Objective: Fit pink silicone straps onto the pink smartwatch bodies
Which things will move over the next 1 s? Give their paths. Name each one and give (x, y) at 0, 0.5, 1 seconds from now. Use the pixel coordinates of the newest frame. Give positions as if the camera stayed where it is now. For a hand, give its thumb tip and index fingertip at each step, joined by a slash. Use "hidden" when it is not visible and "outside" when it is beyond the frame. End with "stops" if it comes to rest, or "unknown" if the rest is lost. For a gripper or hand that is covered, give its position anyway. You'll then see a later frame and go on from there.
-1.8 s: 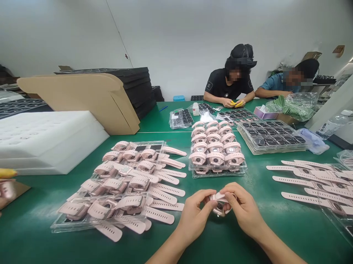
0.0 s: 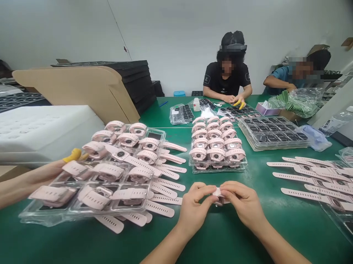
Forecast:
right hand: (222, 191)/(218, 194) (221, 192)/(216, 195) (226, 185)/(223, 186)

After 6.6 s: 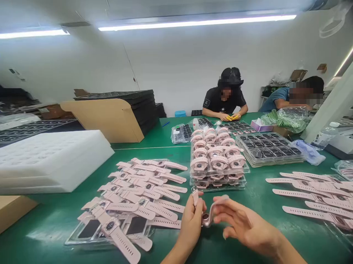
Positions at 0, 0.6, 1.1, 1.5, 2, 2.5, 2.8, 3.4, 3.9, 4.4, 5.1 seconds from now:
pink smartwatch with silicone strap: (206, 217) (213, 222) (221, 224) (220, 229) (222, 227) (216, 235) (216, 232) (220, 232) (219, 231) (219, 245) (227, 246)
left hand: (202, 197)/(203, 195) (211, 206)/(210, 199) (217, 219)/(218, 213) (219, 221)/(221, 213) (218, 219)/(220, 215) (214, 209)/(213, 202) (217, 212)/(216, 205) (224, 221)/(222, 211) (228, 224)/(226, 214) (227, 224)/(227, 230) (236, 235)/(235, 246)
right hand: (240, 243)/(218, 210) (211, 235)/(205, 216) (214, 216)/(215, 211) (219, 209)/(217, 206) (218, 208)/(219, 209) (228, 201)/(215, 203) (223, 202)/(224, 215) (225, 202)/(222, 205) (227, 206)/(218, 206) (219, 209)/(220, 225) (230, 193)/(226, 200)

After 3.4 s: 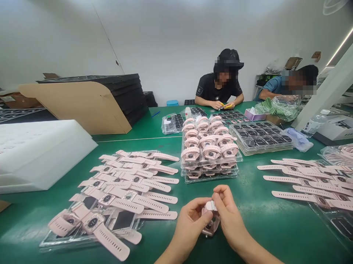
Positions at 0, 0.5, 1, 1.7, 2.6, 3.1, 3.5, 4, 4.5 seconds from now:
pink smartwatch with silicone strap: (210, 222) (210, 221) (209, 237) (217, 236) (208, 205) (201, 207) (203, 209) (205, 211) (205, 211)
left hand: (214, 212)/(213, 201) (219, 214)/(217, 204) (218, 215)/(218, 220) (227, 225)/(225, 234) (204, 210)/(213, 202) (203, 201)/(207, 197) (200, 196)/(202, 195) (203, 203)/(209, 205) (204, 204)/(210, 206)
right hand: (216, 192)/(213, 195) (218, 197)/(209, 196) (209, 201)/(210, 216) (221, 183)/(217, 190) (213, 191)/(208, 205) (207, 206)/(200, 196) (208, 207)/(200, 195) (208, 208)/(201, 196) (208, 207)/(204, 197)

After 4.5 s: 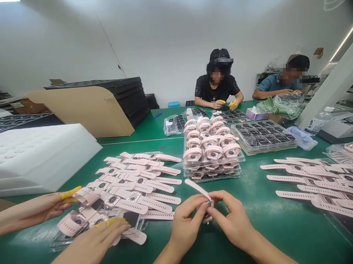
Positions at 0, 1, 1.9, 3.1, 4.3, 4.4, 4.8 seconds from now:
pink smartwatch with silicone strap: (208, 211) (209, 205) (211, 203) (213, 206) stops
left hand: (207, 204)/(213, 206) (208, 205)/(212, 201) (205, 207)/(214, 199) (211, 206)/(210, 196) stops
right hand: (211, 207)/(207, 197) (214, 194)/(208, 198) (217, 190)/(214, 191) (213, 199)/(212, 201) (217, 194)/(217, 179) (219, 193)/(220, 175) (218, 195)/(211, 187)

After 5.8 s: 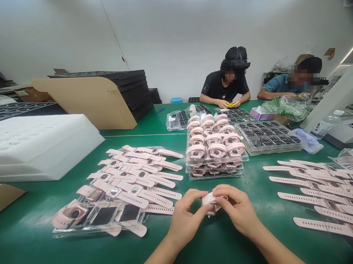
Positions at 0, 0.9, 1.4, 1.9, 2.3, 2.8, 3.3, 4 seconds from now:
pink smartwatch with silicone strap: (212, 204) (212, 206) (212, 203) (213, 203) (211, 205) (210, 207) (218, 205) (222, 207)
left hand: (210, 204)/(209, 197) (212, 207)/(213, 200) (209, 202)/(208, 193) (210, 203)/(211, 196) (211, 207)/(214, 201) (208, 206)/(211, 201) (208, 202)/(212, 195) (209, 205)/(213, 212)
right hand: (217, 198)/(212, 199) (217, 200)/(211, 204) (216, 197)/(213, 197) (217, 197)/(213, 198) (216, 200)/(211, 203) (212, 201)/(209, 204) (218, 190)/(214, 195) (214, 204)/(217, 197)

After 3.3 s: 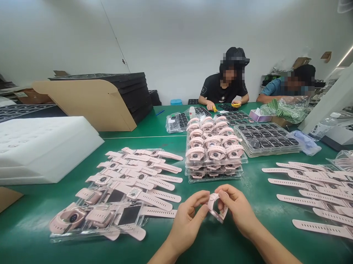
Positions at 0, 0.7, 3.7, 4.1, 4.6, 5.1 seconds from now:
pink smartwatch with silicone strap: (217, 208) (221, 210) hidden hidden hidden (127, 215)
pink smartwatch with silicone strap: (134, 193) (134, 193) hidden hidden (234, 192) (213, 220)
left hand: (207, 205)/(211, 197) (209, 207)/(213, 214) unknown
right hand: (217, 192)/(214, 198) (213, 206)/(216, 200) unknown

